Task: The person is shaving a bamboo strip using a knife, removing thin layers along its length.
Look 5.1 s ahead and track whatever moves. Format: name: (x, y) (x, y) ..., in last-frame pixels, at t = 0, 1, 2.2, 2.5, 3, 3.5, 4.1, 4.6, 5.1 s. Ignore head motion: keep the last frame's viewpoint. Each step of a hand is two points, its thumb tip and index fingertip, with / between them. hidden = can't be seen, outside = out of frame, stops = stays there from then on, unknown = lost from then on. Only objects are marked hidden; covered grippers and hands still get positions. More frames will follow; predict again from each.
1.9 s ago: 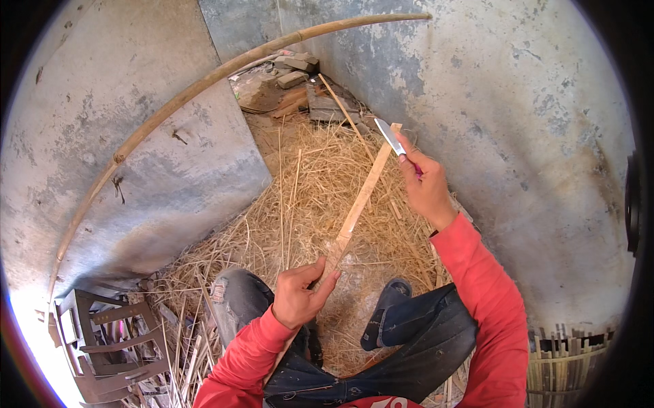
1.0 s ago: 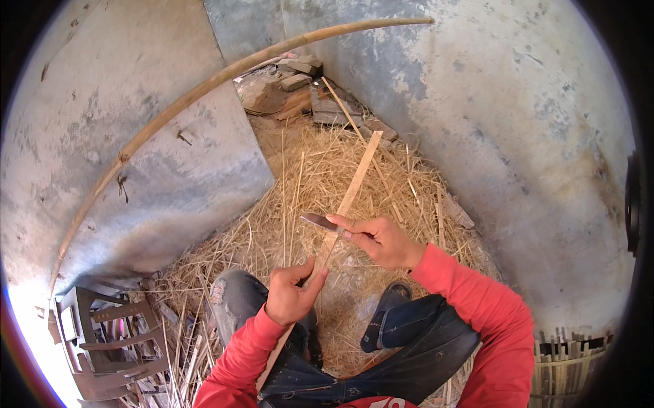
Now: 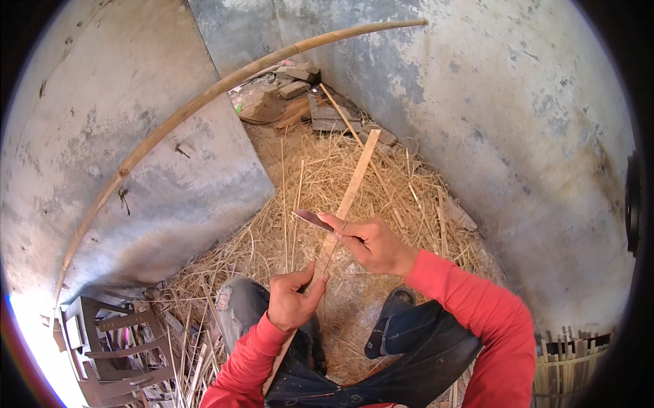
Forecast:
flat bamboo strip: (328, 246) (328, 241) (327, 247) (337, 253) (322, 250) (334, 251) (334, 253) (348, 261) (340, 254)
knife with pink handle: (327, 227) (345, 224) (353, 203) (395, 157) (341, 191) (372, 168) (380, 174) (418, 135) (392, 166)
left hand: (325, 279)/(315, 269) (326, 275)/(315, 263) (321, 280)/(320, 271) (327, 288)/(327, 278) (314, 281)/(318, 270) (325, 287)/(324, 282) (326, 288)/(322, 278) (335, 299)/(331, 285) (326, 297)/(323, 288)
right hand: (340, 239)/(326, 223) (350, 248)/(332, 213) (357, 221)/(342, 198) (400, 170)/(397, 143) (359, 210)/(348, 194) (386, 184)/(376, 163) (364, 201)/(379, 153) (421, 150)/(422, 124) (395, 183)/(388, 164)

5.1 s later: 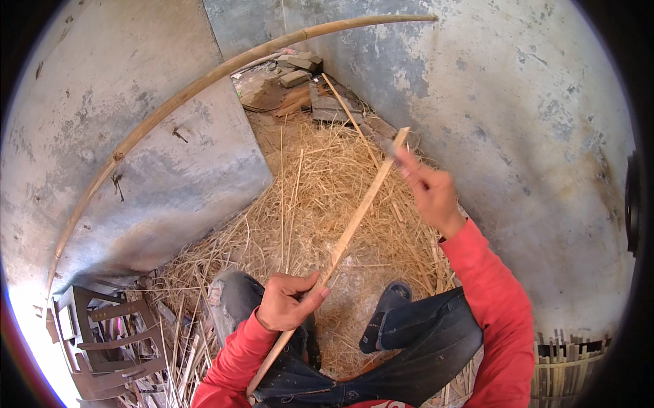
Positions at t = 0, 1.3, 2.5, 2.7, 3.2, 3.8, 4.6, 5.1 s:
flat bamboo strip: (339, 248) (338, 245) (328, 241) (326, 246) (340, 249) (330, 249) (339, 250) (333, 249)
knife with pink handle: (395, 158) (340, 214) (339, 227) (339, 242) (404, 140) (375, 188) (380, 173) (366, 182)
left hand: (325, 292)/(321, 283) (325, 282)/(315, 282) (316, 276)/(311, 281) (318, 276)/(315, 282) (329, 280)/(324, 285) stops
right hand: (398, 176)/(391, 156) (357, 228)/(344, 212) (357, 241)/(343, 225) (350, 249)/(336, 234) (415, 150)/(410, 129) (385, 201)/(376, 180) (388, 192)/(378, 172) (378, 186)/(373, 162)

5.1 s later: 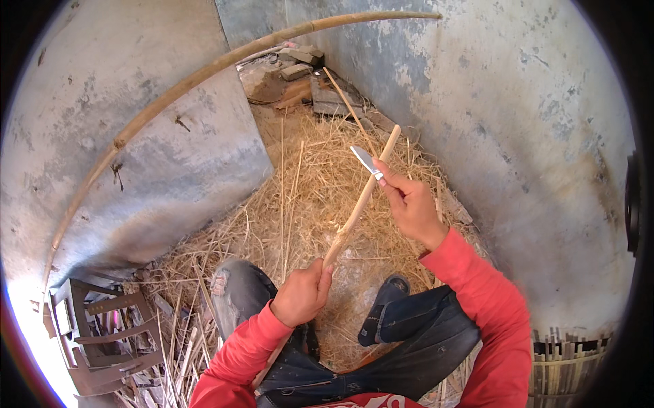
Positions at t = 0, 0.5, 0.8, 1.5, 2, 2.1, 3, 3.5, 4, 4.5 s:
flat bamboo strip: (339, 239) (343, 236) (341, 237) (335, 229) (337, 229) (333, 228) (330, 221) (335, 225) (286, 213) (338, 224)
knife with pink handle: (374, 171) (372, 162) (371, 154) (356, 176) (365, 160) (345, 179) (361, 190) (333, 205) (333, 236) (360, 195)
left hand: (332, 268)/(324, 276) (335, 265)/(327, 273) (334, 268)/(325, 271) (328, 263)/(318, 272) (329, 263)/(320, 270) (326, 263)/(317, 270) (322, 257)/(313, 263) (328, 258)/(320, 263) (292, 235)/(291, 237) (332, 255)/(329, 250)
right hand: (386, 176)/(382, 152) (388, 171)/(383, 151) (394, 166)/(388, 142) (372, 185)/(363, 167) (385, 167)/(379, 147) (367, 191)/(358, 178) (354, 212)/(356, 170) (350, 221)/(334, 190) (348, 253)/(318, 223) (365, 215)/(351, 170)

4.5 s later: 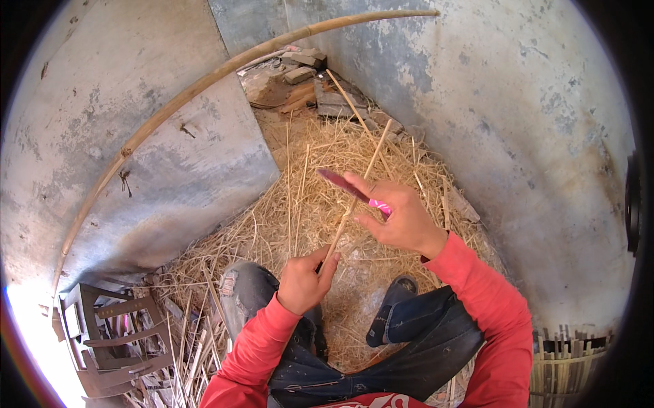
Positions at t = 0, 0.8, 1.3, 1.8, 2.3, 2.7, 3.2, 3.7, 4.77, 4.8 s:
knife with pink handle: (361, 196) (373, 195) (351, 204) (369, 181) (347, 213) (356, 203) (347, 224) (345, 224) (350, 208) (366, 211)
left hand: (335, 257)/(332, 251) (327, 252)/(325, 248) (338, 257)/(333, 250) (338, 259)/(339, 256) (331, 256)/(329, 263) (332, 256)/(330, 261) (330, 255)/(325, 260) (328, 255)/(325, 259) (327, 257)/(322, 264) (327, 257)/(322, 264)
right hand: (367, 216)/(350, 172) (374, 219)/(367, 167) (356, 221)/(355, 164) (378, 187)/(374, 169) (358, 215)/(371, 233) (361, 208)/(377, 243) (353, 237)/(369, 238) (348, 233)/(367, 244) (354, 217)/(366, 226) (358, 211)/(367, 222)

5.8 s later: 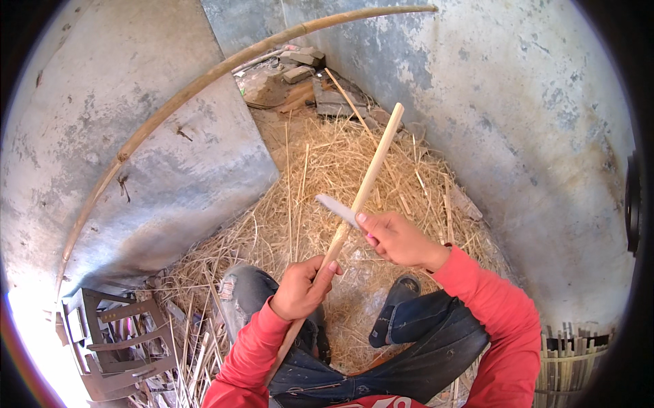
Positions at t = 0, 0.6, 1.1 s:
knife with pink handle: (349, 216) (359, 200) (349, 202)
left hand: (333, 264)/(338, 274) (336, 263)/(337, 253) (333, 266)/(334, 257)
right hand: (359, 219)/(368, 247) (369, 207)/(382, 223) (360, 210)/(367, 222)

